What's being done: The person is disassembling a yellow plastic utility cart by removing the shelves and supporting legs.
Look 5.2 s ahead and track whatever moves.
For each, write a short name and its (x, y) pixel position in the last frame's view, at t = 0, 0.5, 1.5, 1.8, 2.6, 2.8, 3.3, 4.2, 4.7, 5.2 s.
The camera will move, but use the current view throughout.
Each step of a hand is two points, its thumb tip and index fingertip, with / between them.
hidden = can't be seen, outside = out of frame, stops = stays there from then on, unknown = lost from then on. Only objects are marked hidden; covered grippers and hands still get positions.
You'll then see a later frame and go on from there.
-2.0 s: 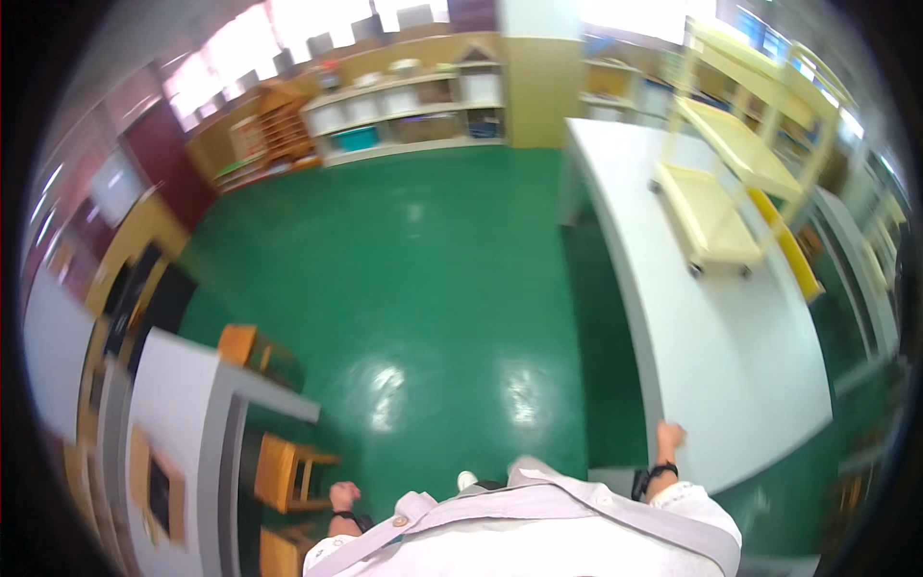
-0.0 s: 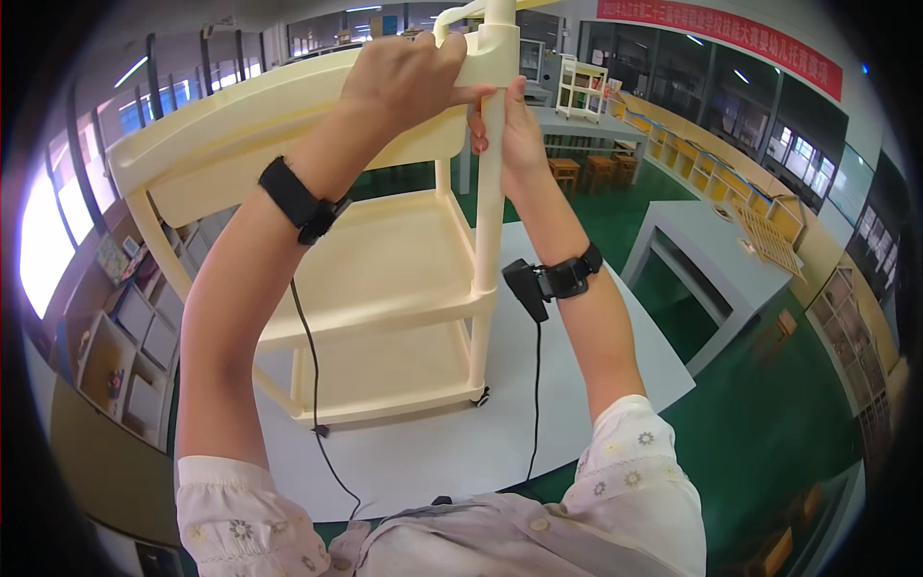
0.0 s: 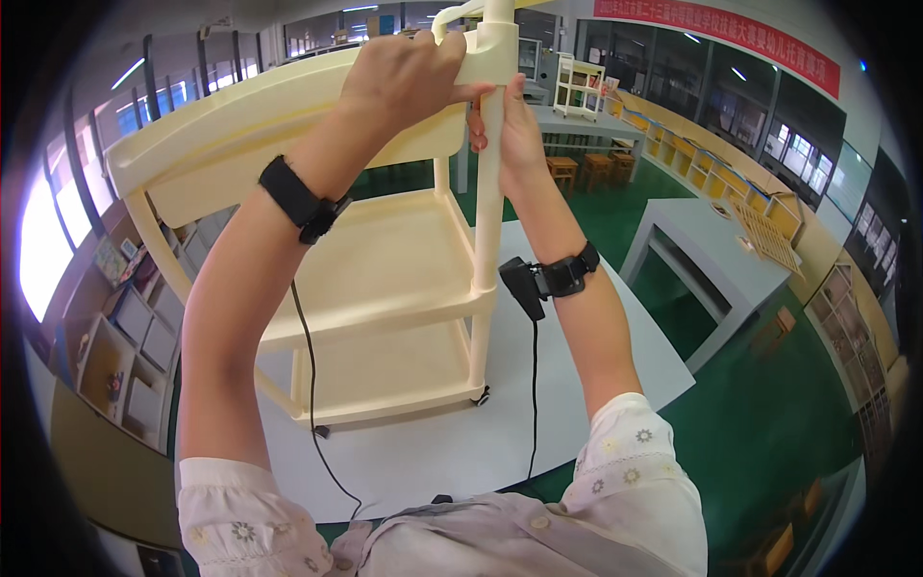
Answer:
yellow cart frame with shelves and legs: (382, 281) (372, 277) (585, 267) (606, 253) (540, 246) (526, 252) (497, 253) (523, 260) (559, 252) (476, 253)
yellow top shelf tray: (296, 101) (260, 108) (608, 69) (631, 55) (576, 51) (562, 54) (533, 50) (529, 39) (583, 40) (533, 51)
yellow plastic drawer bin: (274, 162) (238, 166) (608, 123) (638, 110) (597, 102) (584, 105) (562, 95) (536, 111) (598, 104) (483, 101)
yellow cart handle: (464, 14) (436, 12) (730, 21) (745, 28) (651, 13) (631, 15) (598, 13) hidden hidden (346, 35)
left hand: (488, 80)/(446, 40) (464, 72)/(415, 42) (513, 90)/(503, 32) (442, 59)/(428, 10) (517, 13)/outside (500, 1)/(485, 18) outside (450, 15)/(450, 9) (502, 33)/(517, 3) (553, 18)/(515, 19)
right hand: (526, 71)/(477, 103) (498, 65)/(457, 96) (793, 113)/(766, 128) (816, 132)/(815, 142) (529, 62)/(467, 81) (502, 66)/(451, 111) (501, 51)/(451, 98) (623, 125)/(631, 145) (719, 114)/(732, 119) (555, 59)/(485, 97)

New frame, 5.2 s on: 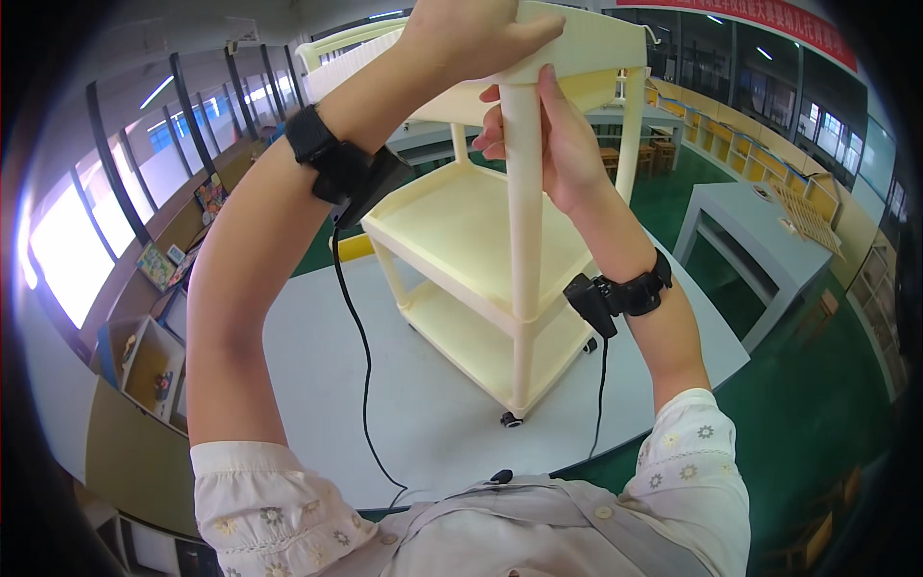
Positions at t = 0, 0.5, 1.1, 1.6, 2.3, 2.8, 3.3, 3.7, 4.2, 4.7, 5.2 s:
yellow cart frame with shelves and legs: (476, 252) (451, 261) (523, 269) (513, 260) (536, 262) (547, 259) (559, 249) (527, 263) stops
yellow top shelf tray: (534, 50) (464, 21) (531, 44) (516, 44) (515, 40) (526, 34) (550, 16) (505, 39) (503, 23) (490, 10) (456, 4)
yellow plastic drawer bin: (483, 101) (457, 69) (521, 100) (513, 99) (517, 97) (526, 90) (536, 68) (505, 103) (504, 85) (498, 75) (487, 60)
yellow cart handle: (346, 35) (350, 30) (353, 25) (275, 43) hidden hidden hidden (251, 17) (254, 18) (246, 4) outside
left hand: (553, 18)/(515, 19) outside outside (331, 38)/(299, 37) (334, 30)/(348, 34) (349, 13)/(357, 16) outside (274, 27)/(299, 29) (257, 34)/(273, 30) (262, 13)/(274, 9) outside
right hand: (556, 59)/(485, 97) (547, 59)/(496, 122) (717, 113)/(709, 129) (548, 118)/(541, 113) (348, 79)/(331, 138) (370, 68)/(343, 127) (355, 92)/(355, 141) (681, 75)/(712, 78) (721, 56)/(680, 51) (690, 5)/(662, 14) outside/(663, 14)

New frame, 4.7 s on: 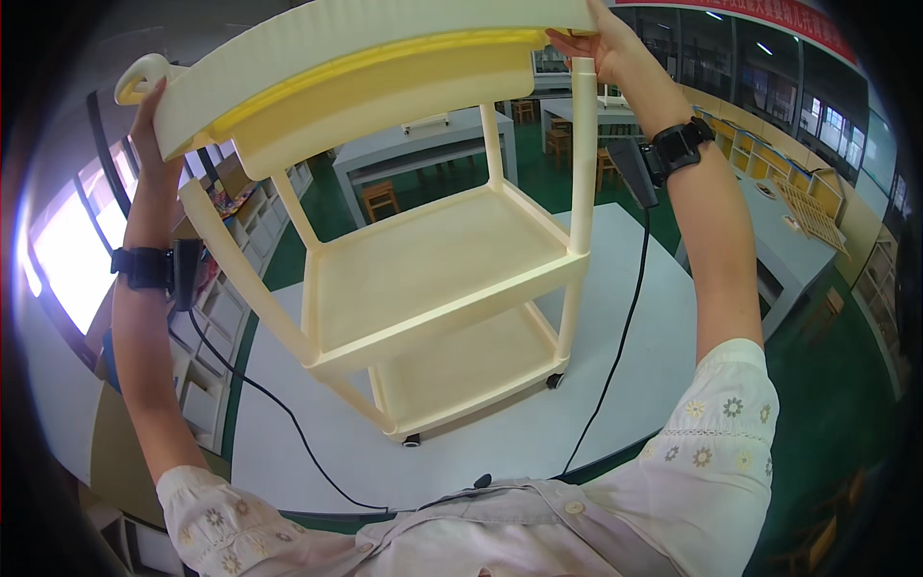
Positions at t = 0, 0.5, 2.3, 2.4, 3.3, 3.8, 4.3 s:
yellow cart frame with shelves and legs: (440, 281) (440, 281) (440, 303) (440, 304) (462, 314) (507, 286) (525, 278)
yellow top shelf tray: (368, 36) (332, 36) (368, 82) (366, 83) (103, 107) (104, 303) (208, 330)
yellow plastic drawer bin: (382, 101) (368, 88) (409, 152) (408, 150) (204, 75) (188, 258) (258, 366)
yellow cart handle: (141, 76) (129, 59) hidden hidden hidden hidden hidden
left hand: (159, 80)/(171, 71) (139, 63)/(151, 51) (250, 146)/(236, 121) (247, 145)/(235, 121) unknown
right hand: outside/(553, 2) outside/(551, 2) (562, 83)/(526, 109) (563, 83)/(528, 111) (569, 85)/(576, 104) (658, 79)/(654, 83) (708, 103)/(708, 118)

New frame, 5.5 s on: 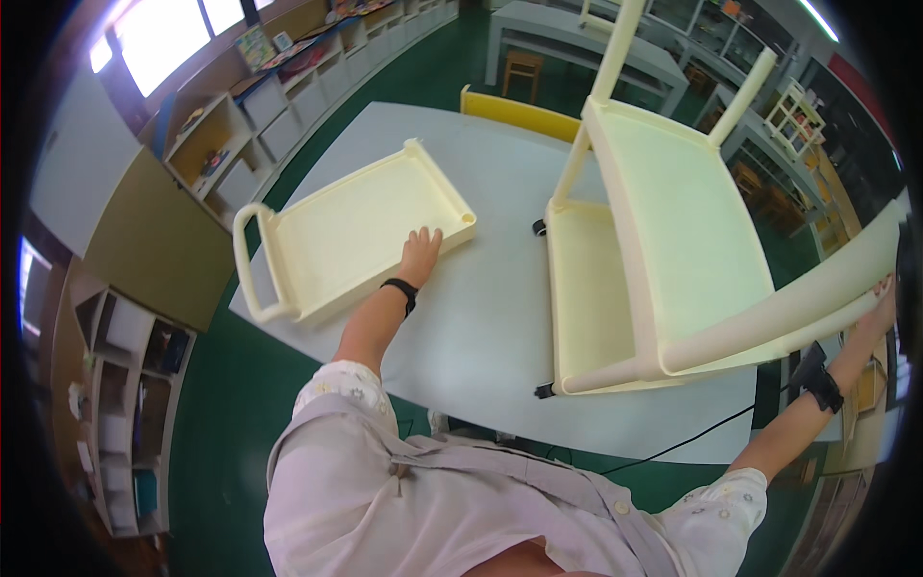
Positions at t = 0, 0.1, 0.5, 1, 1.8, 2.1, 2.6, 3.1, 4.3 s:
yellow cart frame with shelves and legs: (663, 245) (661, 243) (655, 240) (682, 261) (691, 279) (696, 266) (670, 261) (622, 224) (622, 224)
yellow top shelf tray: (368, 231) (357, 235) (392, 252) (392, 252) (392, 252) (392, 252) (392, 252) (392, 252) (382, 251)
yellow cart handle: (245, 264) (240, 275) (267, 306) (267, 306) (267, 306) (267, 306) (267, 306) (267, 306) (338, 371)
left hand: (427, 242)/(434, 225) (425, 246)/(428, 226) (402, 409)/(463, 367) (388, 545)/(411, 550) (652, 205)/(689, 178) (707, 237)/(667, 252) (705, 243)/(684, 232) (399, 326)/(401, 302) (296, 256)/(306, 260)
right hand: (892, 264)/(887, 264) (890, 257)/(886, 263) (887, 248)/(881, 255) (881, 230)/(876, 232) (736, 300)/(778, 266) (642, 334)/(663, 281) (649, 332)/(675, 287) (561, 438)/(554, 427) (457, 285)/(464, 281)

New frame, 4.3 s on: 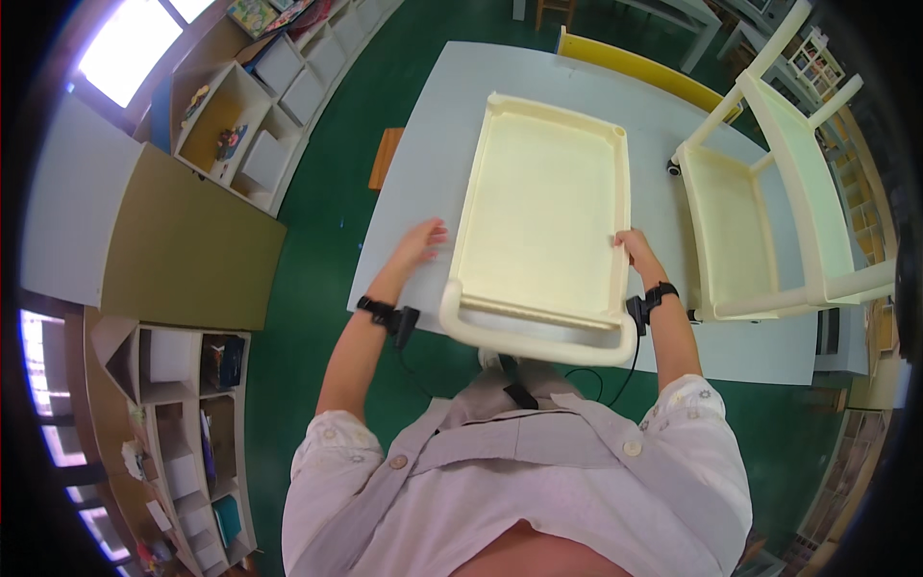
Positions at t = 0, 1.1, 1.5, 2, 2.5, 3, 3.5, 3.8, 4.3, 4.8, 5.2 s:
yellow top shelf tray: (545, 209) (579, 252) (591, 248) (521, 221) (513, 226) (504, 227) (499, 211) (497, 211) (495, 210) (507, 215) (504, 221)
yellow plastic drawer bin: hidden (448, 244) (379, 222) (527, 222) (505, 212) (505, 212) (505, 212) (505, 212) (505, 212) (510, 208) (506, 218)
yellow cart handle: (537, 348) (588, 392) (583, 377) (519, 355) (506, 348) (480, 351) (471, 340) (465, 343) (470, 347) (463, 322) (431, 324)
left hand: (433, 223)/(442, 227) (385, 257)/(382, 250) (313, 251)/(315, 235) (460, 221)/(465, 212) (424, 257)/(415, 256) (424, 302)/(414, 307) (409, 282)/(404, 292) (410, 292)/(404, 303) (410, 286)/(401, 303) (550, 337)/(532, 318) (513, 366)/(498, 357)
right hand: (615, 238)/(612, 233) (644, 288)/(642, 283) (648, 279)/(644, 277) (585, 223)/(582, 224) (574, 258)/(572, 266) (571, 209)/(578, 187) (446, 266)/(444, 223) (449, 275)/(449, 228) unknown

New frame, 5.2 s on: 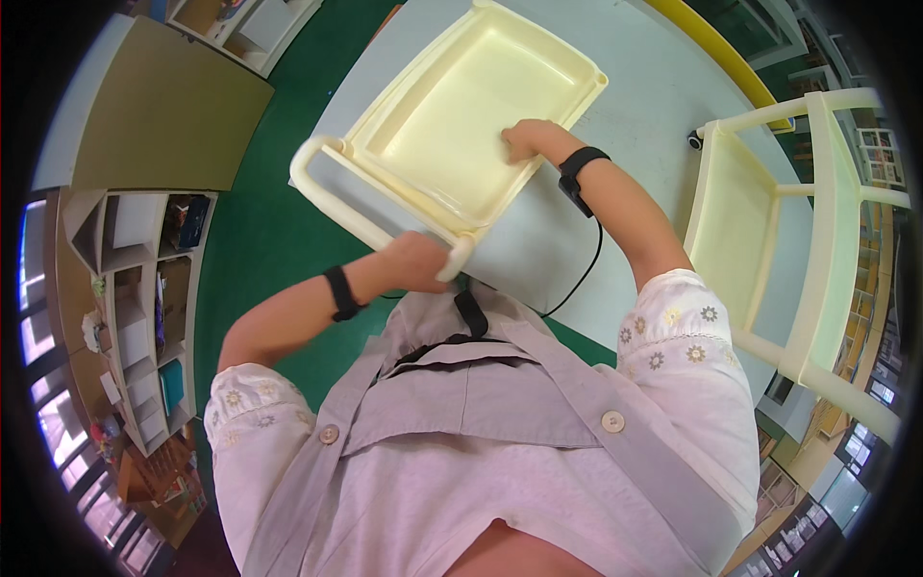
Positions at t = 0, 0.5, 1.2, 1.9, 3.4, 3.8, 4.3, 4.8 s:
yellow top shelf tray: (469, 123) (488, 138) (491, 139) (492, 141) (485, 151) (487, 139) (488, 142) (496, 144)
yellow plastic drawer bin: (473, 120) (487, 144) (486, 138) (488, 139) (480, 149) (482, 142) (489, 146) (498, 150)
yellow cart handle: (353, 221) (327, 145) (336, 147) (335, 152) (309, 151) (259, 124) (502, 153) (495, 160)
left hand: (441, 283)/(429, 268) (374, 246)/(357, 226) (396, 245)/(369, 244) (392, 250)/(365, 247) (379, 257)/(348, 253) (323, 234)/(311, 209) (409, 187)/(406, 172) (413, 90)/(425, 71)
right hand: (515, 157)/(512, 141) (443, 201)/(436, 186) (456, 198)/(423, 191) (453, 200)/(422, 192) (447, 202)/(414, 197) (451, 194)/(418, 189) (582, 188)/(580, 184) (569, 224)/(559, 230)

